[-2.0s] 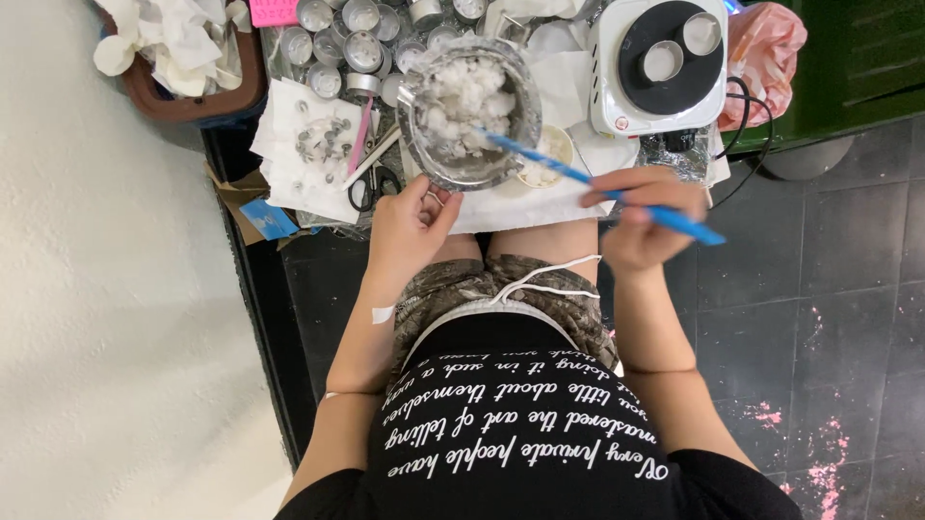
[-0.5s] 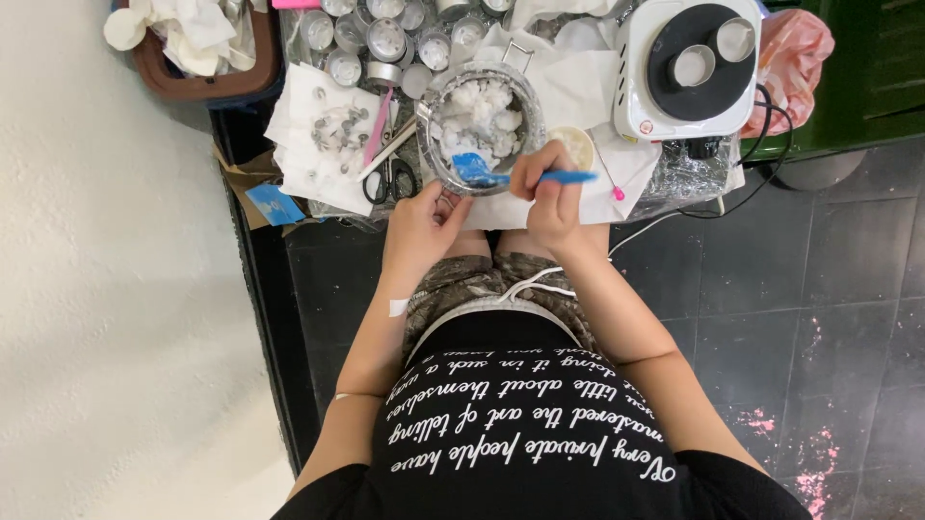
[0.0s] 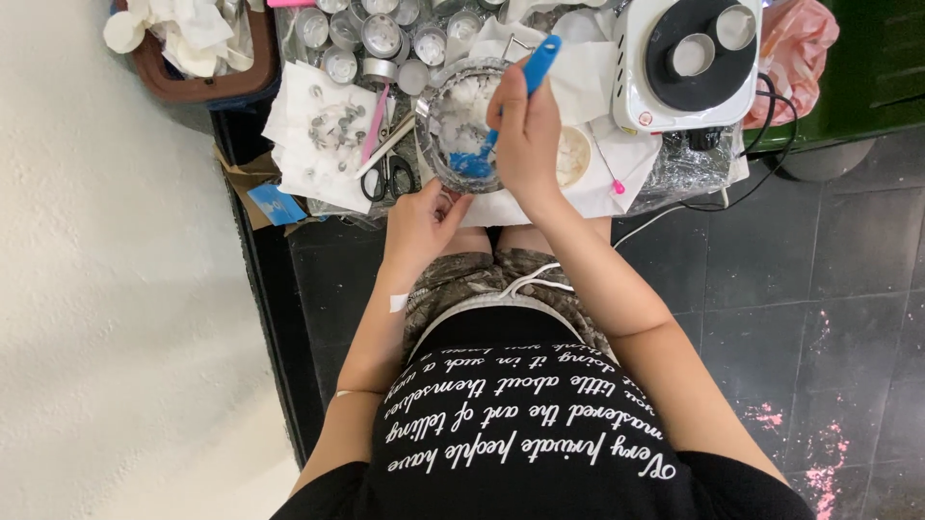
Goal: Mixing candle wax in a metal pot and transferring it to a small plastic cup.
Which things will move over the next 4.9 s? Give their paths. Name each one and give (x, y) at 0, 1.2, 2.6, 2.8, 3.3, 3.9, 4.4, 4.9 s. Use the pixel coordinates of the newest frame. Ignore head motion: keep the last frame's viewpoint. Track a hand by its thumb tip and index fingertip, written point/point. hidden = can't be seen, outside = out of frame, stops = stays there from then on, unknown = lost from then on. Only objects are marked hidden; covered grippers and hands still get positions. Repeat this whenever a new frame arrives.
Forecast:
blue silicone spatula: (506, 113) (556, 130) (503, 155) (530, 111) (499, 154) (521, 125) (557, 116) (528, 146)
right hand: (519, 70)/(505, 87) (598, 125)/(562, 123) (524, 163)/(505, 171) (554, 109)/(523, 125) (536, 167)/(504, 170) (520, 110)/(528, 136) (557, 88)/(561, 99) (519, 184)/(531, 163)

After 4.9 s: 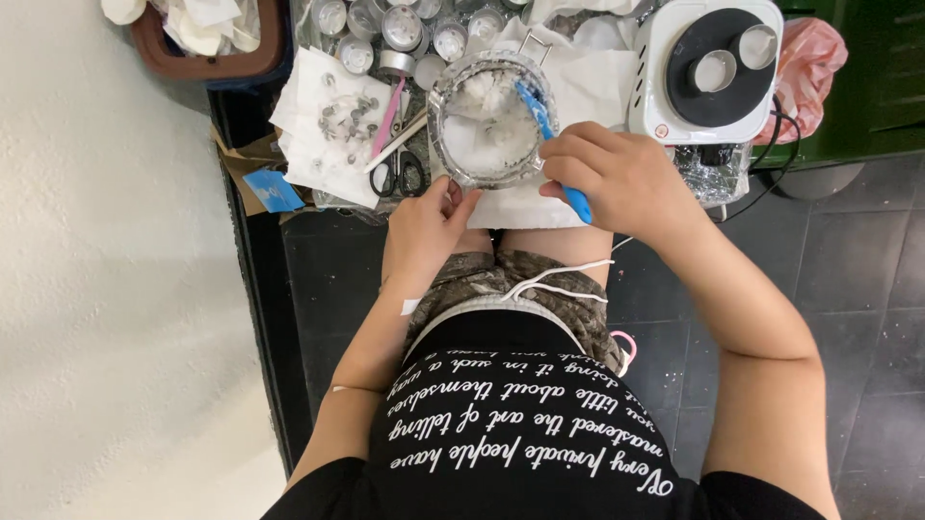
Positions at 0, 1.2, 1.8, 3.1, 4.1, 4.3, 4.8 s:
blue silicone spatula: (552, 149) (521, 143) (586, 161) (545, 175) (540, 185) (543, 184) (546, 165)
right hand: (539, 186)/(554, 166) (540, 129)/(522, 148) (597, 148)/(597, 147) (549, 181)/(549, 182) (549, 190)/(552, 189) (553, 188)/(549, 183) (604, 174)/(582, 167)

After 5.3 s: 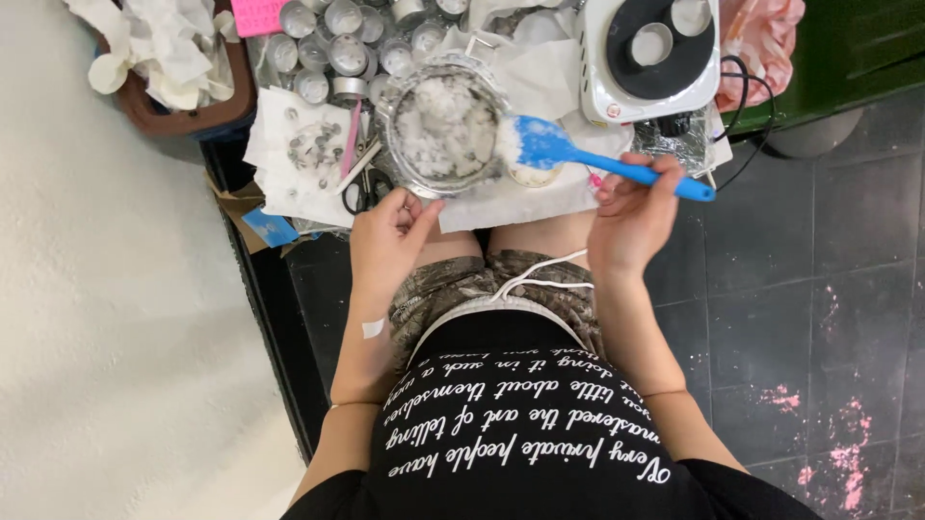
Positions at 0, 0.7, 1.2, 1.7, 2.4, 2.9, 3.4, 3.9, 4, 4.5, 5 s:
metal melting pot: (447, 130) (437, 126) (451, 128) (467, 141) (445, 134) (438, 131) stops
blue silicone spatula: (610, 165) (639, 201) (671, 170) (506, 202) (497, 195) (472, 171) (515, 173) (451, 188) (457, 182) (517, 138) (471, 172)
left hand: (443, 207)/(419, 224) (431, 205)/(407, 225) (441, 207)/(415, 226) (454, 219)/(425, 234) (439, 206)/(414, 223) (434, 202)/(404, 220) (430, 200)/(399, 221) (431, 198)/(403, 218) (431, 197)/(402, 217) (432, 196)/(403, 217) (439, 199)/(410, 221)
right hand: (681, 176)/(654, 168) (661, 218)/(665, 204) (754, 183)/(724, 175) (513, 231)/(519, 228) (535, 209)/(518, 204) (515, 188)/(499, 180) (521, 195)/(512, 187) (452, 224)/(456, 209) (463, 214)/(462, 204) (532, 128)/(517, 146) (507, 178)/(488, 178)

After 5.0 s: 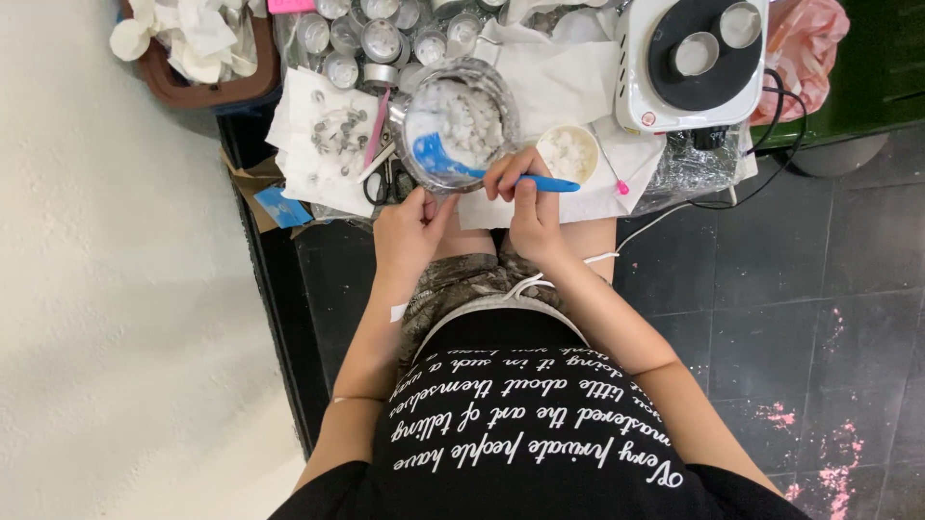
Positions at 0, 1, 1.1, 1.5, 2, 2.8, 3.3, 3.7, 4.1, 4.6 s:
metal melting pot: (455, 124) (455, 123) (456, 122) (453, 124) (461, 122) (453, 117) (453, 114) (481, 96) (549, 90) (554, 90)
blue silicone spatula: (494, 173) (520, 161) (536, 144) (495, 174) (525, 148) (511, 158) (526, 175) (596, 149) (637, 174) (606, 193)
left hand: (457, 198)/(427, 218) (455, 195)/(426, 213) (455, 194)/(424, 213) (453, 193)/(426, 211) (457, 194)/(426, 214) (458, 191)/(428, 209) (455, 191)/(427, 210) (466, 181)/(437, 199) (513, 171)/(480, 184) (515, 171)/(483, 181)
right hand: (531, 181)/(510, 180) (553, 151)/(532, 164) (565, 134)/(540, 151) (519, 180)/(504, 183) (528, 169)/(525, 159) (556, 150)/(526, 162) (544, 176)/(540, 177) (629, 159)/(629, 147) (687, 186)/(674, 179) (652, 224)/(646, 215)

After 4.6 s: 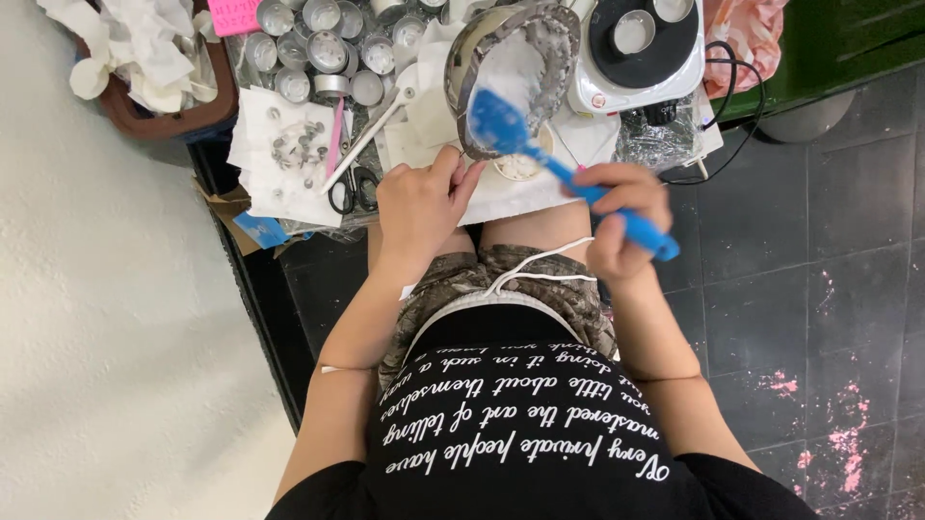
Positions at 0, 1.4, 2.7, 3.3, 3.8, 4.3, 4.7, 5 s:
metal melting pot: (512, 79) (505, 86) (508, 92) (511, 96) (513, 98) (501, 99) (499, 133) (488, 138)
blue silicone spatula: (572, 176) (603, 162) (587, 152) (609, 183) (620, 183) (625, 150) (660, 128) (668, 134)
left hand: (484, 164)/(453, 178) (478, 167)/(447, 185) (476, 171)/(446, 188) (476, 173)/(445, 191) (478, 174)/(450, 189) (472, 180)/(434, 196) (453, 212)/(407, 225) (446, 218)/(400, 231)
right hand: (620, 201)/(615, 193) (645, 190)/(639, 180) (630, 187)/(630, 167) (642, 213)/(635, 191) (643, 207)/(639, 195) (695, 177)/(680, 166) (734, 127)/(719, 126) (747, 132)/(729, 132)

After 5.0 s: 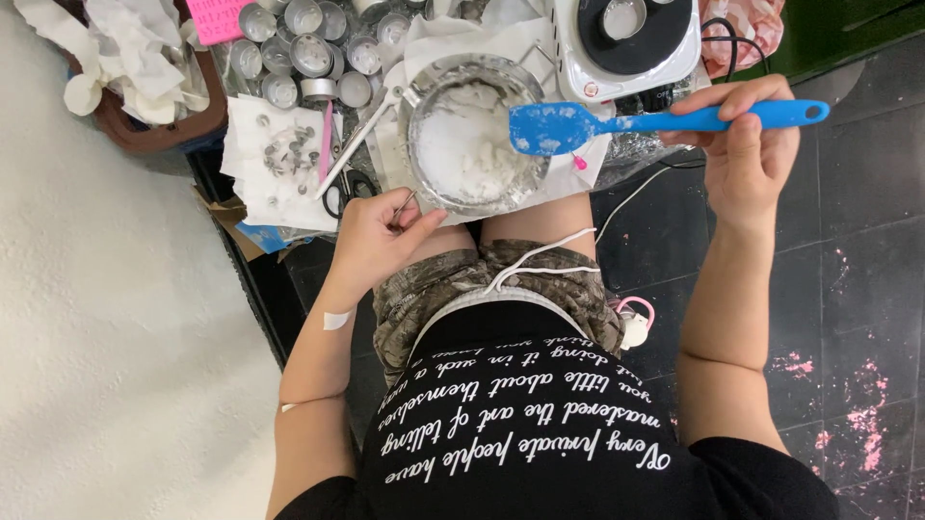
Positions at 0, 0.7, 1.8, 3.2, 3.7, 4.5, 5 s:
metal melting pot: (480, 134) (464, 120) (474, 112) (493, 86) (502, 91) stops
blue silicone spatula: (665, 121) (695, 132) (611, 119) (602, 159) (600, 177) (614, 145) (612, 176)
left hand: (441, 218)/(396, 233) (442, 205)/(401, 224) (445, 190)/(409, 209) (462, 169)/(427, 187) stops
right hand: (747, 116)/(729, 116) (784, 146)/(765, 130) (665, 156)/(678, 134) (633, 192)/(646, 181) (629, 203)/(645, 197) (636, 170)/(659, 158) (631, 195)/(652, 181)

